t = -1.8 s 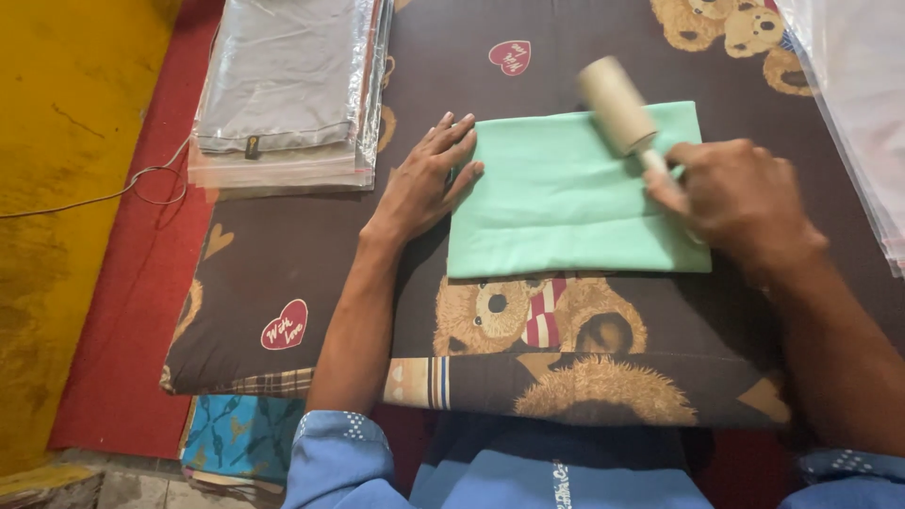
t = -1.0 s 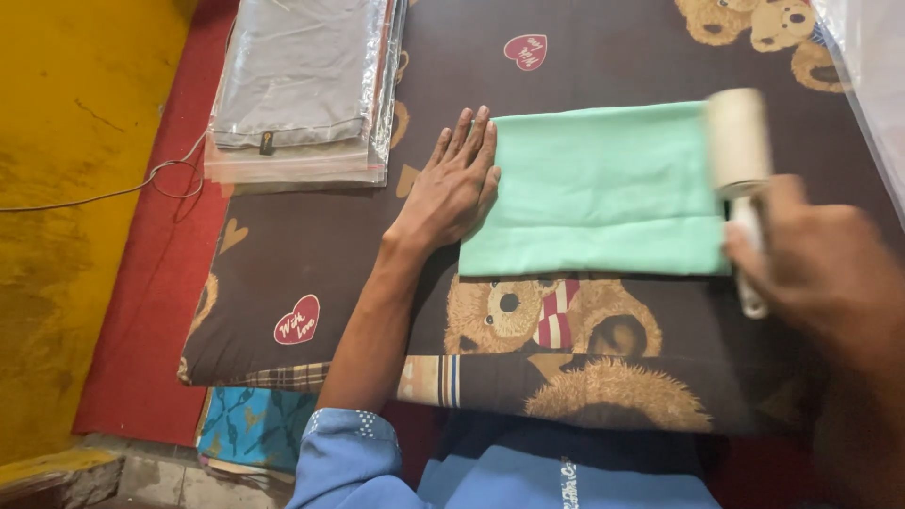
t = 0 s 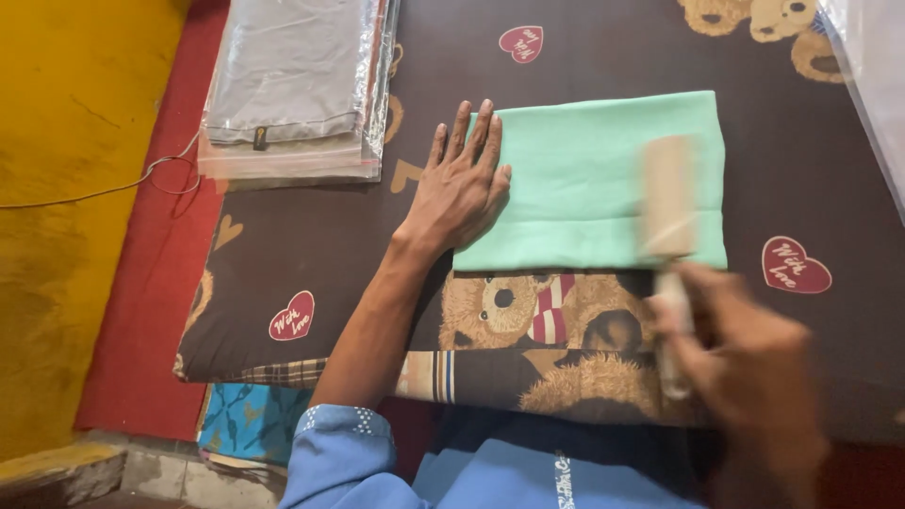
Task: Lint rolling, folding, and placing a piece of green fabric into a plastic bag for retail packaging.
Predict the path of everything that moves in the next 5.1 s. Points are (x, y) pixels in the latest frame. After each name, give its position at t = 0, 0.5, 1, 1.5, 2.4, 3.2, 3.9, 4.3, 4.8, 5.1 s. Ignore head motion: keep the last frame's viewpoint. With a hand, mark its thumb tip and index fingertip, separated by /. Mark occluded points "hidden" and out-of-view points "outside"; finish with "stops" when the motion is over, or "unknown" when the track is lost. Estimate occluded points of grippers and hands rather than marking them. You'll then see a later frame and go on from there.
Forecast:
folded mint green fabric: (594, 184) (594, 184) (594, 184) (594, 188) (501, 59) (577, 181) stops
white lint roller: (669, 243) (720, 250) (783, 224) (784, 223) (784, 223) (773, 203) (547, 165) (554, 213) (591, 127) (573, 129)
left hand: (506, 169)/(496, 116) (508, 170)/(495, 115) (495, 150)/(482, 105) (506, 145)/(493, 102) (572, 205)/(561, 154) (508, 137)/(498, 90) (486, 128)/(503, 95) (491, 120)/(499, 91) (490, 123)/(493, 89) (490, 123)/(492, 87)
right hand: (660, 314)/(672, 272) (706, 306)/(731, 276) (751, 266)/(792, 240) (672, 141)/(627, 76) unknown

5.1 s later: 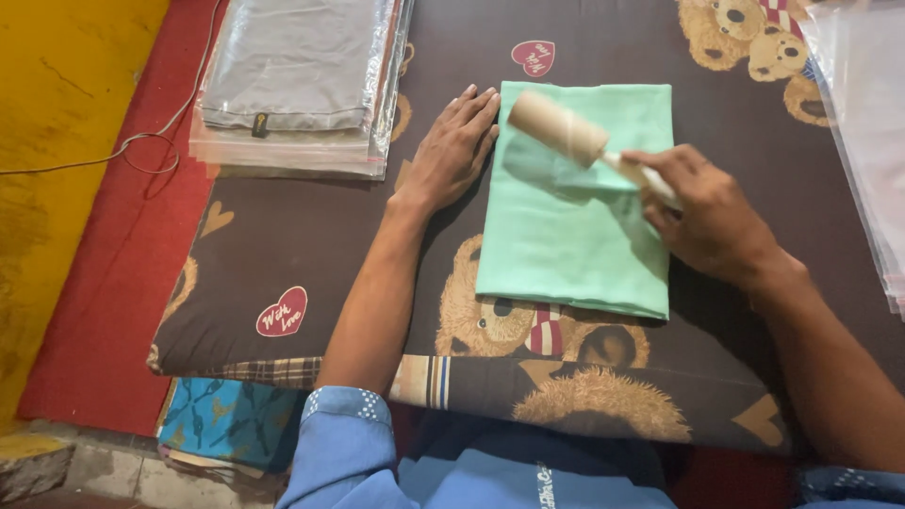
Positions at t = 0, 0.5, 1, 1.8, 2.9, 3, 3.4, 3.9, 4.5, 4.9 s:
white lint roller: (588, 146) (603, 131) (637, 118) (687, 116) (658, 266) (664, 252) (685, 269) (636, 216) (636, 152) (615, 187)
right hand: (649, 204)/(630, 154) (657, 185)/(642, 142) (684, 174)/(671, 131) (723, 154)/(719, 124) (717, 253)/(682, 249) (726, 247)/(693, 239) (742, 254)/(707, 245) (701, 225)/(671, 208) (686, 183)/(671, 160) (672, 203)/(650, 181)

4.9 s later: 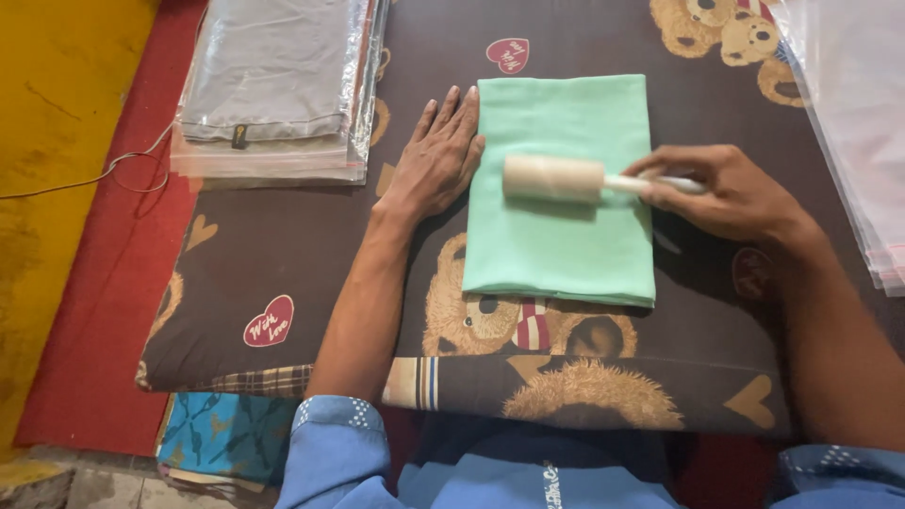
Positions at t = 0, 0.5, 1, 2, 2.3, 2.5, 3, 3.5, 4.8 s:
white lint roller: (590, 181) (591, 129) (598, 96) (591, 127) (655, 88) (657, 110) (697, 93) (698, 105) (588, 197)
left hand: (481, 140)/(476, 93) (478, 140)/(477, 93) (473, 142)/(473, 92) (494, 149)/(497, 105) (490, 146)/(492, 100) (490, 146)/(489, 98) (490, 145)/(483, 95) (492, 144)/(475, 91) (489, 143)/(476, 93)
right hand: (652, 195)/(630, 174) (637, 164)/(629, 140) (628, 144)/(628, 117) (632, 166)/(629, 134) (694, 141)/(688, 115) (695, 156)/(694, 126) (715, 127)/(709, 125) (721, 137)/(704, 151) (643, 232)/(614, 220)

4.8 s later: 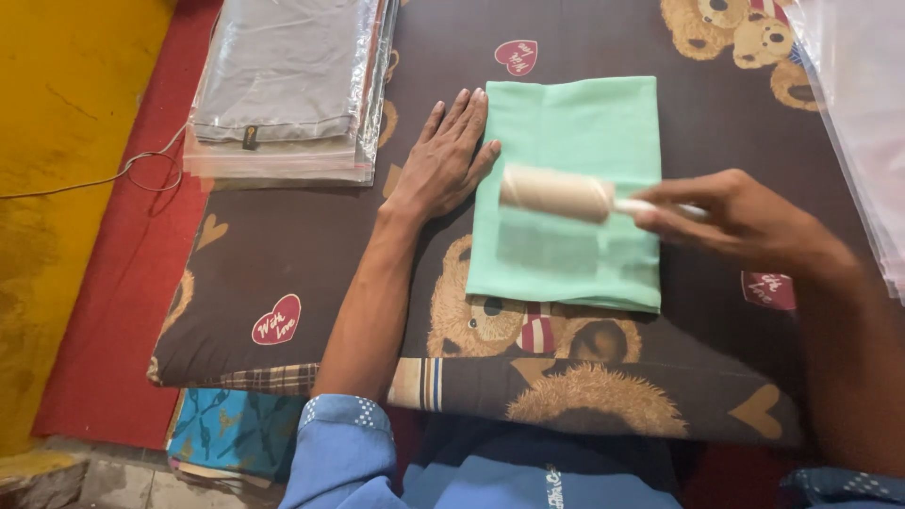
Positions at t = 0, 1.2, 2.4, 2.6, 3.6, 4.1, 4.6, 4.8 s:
white lint roller: (595, 201) (596, 147) (680, 206) (697, 130) (702, 91) (694, 93) (675, 110) (599, 176)
left hand: (496, 146)/(484, 96) (494, 149)/(506, 103) (491, 147)/(496, 104) stops
right hand: (650, 237)/(621, 224) (634, 185)/(629, 162) (732, 201)/(709, 210) (741, 152)/(726, 156) (732, 124)/(719, 139) (719, 129)/(715, 115) (713, 149)/(698, 128) (657, 203)/(632, 180)

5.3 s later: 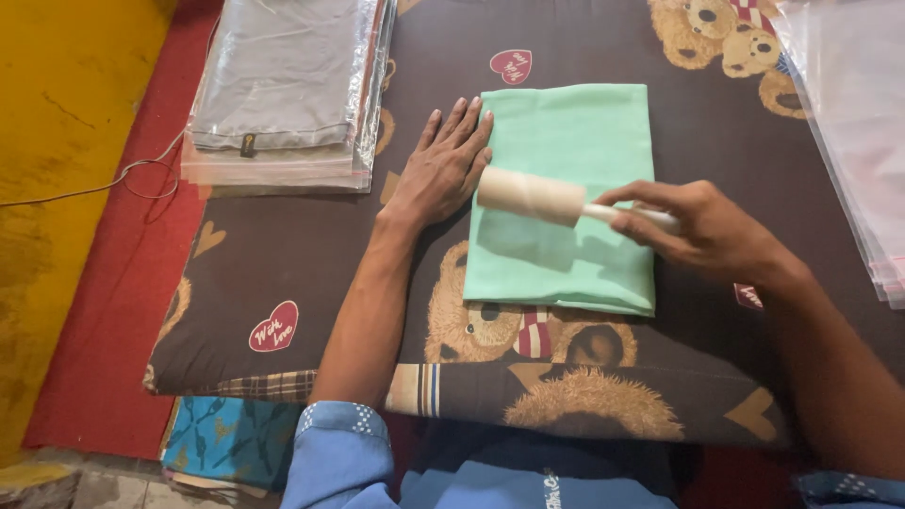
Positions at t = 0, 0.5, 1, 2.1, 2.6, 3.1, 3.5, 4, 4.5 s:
white lint roller: (568, 204) (604, 224) (660, 248) (652, 150) (618, 147) (576, 141) (546, 136) (526, 203) (692, 88)
left hand: (486, 154)/(491, 113) (486, 155)/(491, 114) (487, 154)/(491, 113) (626, 357)/(671, 297) (625, 371)/(671, 300) (624, 371)/(668, 300) (624, 371)/(669, 299) (629, 376)/(671, 315) (610, 302)/(647, 283)
right hand: (619, 235)/(597, 219) (661, 239)/(633, 227) (704, 237)/(701, 258) (694, 169)/(683, 169) (662, 173)/(650, 172) (626, 163)/(620, 154) (592, 154)/(591, 150) (586, 214)/(571, 206) (729, 123)/(731, 126)

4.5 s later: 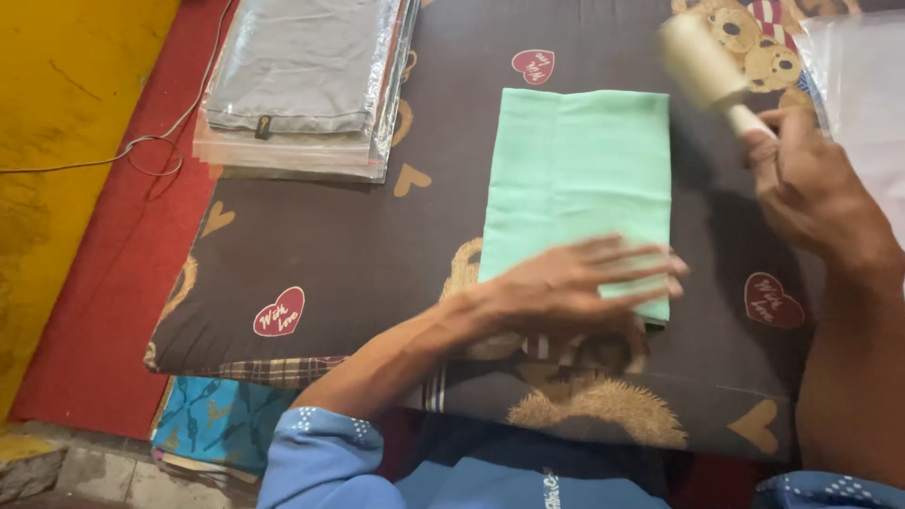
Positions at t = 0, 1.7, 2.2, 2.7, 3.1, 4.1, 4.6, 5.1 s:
white lint roller: (727, 96) (707, 122) (707, 122) (707, 122) (707, 122) (782, 112) (778, 119) (778, 119)
clear plastic bag: hidden (862, 132) (796, 134) (684, 138) (564, 146) (514, 155) (538, 163) (573, 121)
left hand: (623, 306)/(662, 288) (536, 340)/(535, 300) (569, 329)/(561, 298) (631, 234)/(687, 217) (493, 101)/(501, 53) (441, 115)/(427, 75) (493, 100)/(461, 157) (562, 51)/outside
right hand: (754, 135)/(754, 138) (875, 245)/(857, 251) unknown

